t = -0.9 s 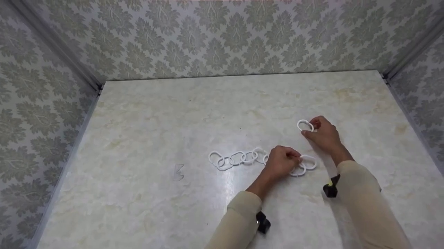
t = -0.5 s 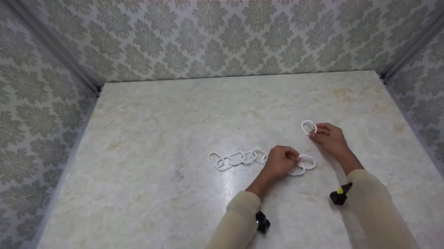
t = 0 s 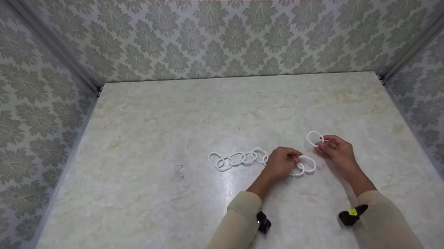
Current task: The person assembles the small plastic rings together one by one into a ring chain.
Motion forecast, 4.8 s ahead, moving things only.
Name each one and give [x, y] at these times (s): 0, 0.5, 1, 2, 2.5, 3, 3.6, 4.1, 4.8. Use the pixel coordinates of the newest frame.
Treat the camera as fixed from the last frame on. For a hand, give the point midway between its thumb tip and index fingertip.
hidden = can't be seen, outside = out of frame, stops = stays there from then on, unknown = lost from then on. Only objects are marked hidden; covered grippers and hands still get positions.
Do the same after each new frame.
white plastic ring: [315, 138] [320, 149] [322, 174] [332, 169] [333, 171] [326, 180] [324, 168] [316, 166] [310, 161]
right hand: [314, 140] [318, 147] [313, 164] [317, 155] [320, 157] [316, 168] [318, 159] [312, 162] [311, 157]

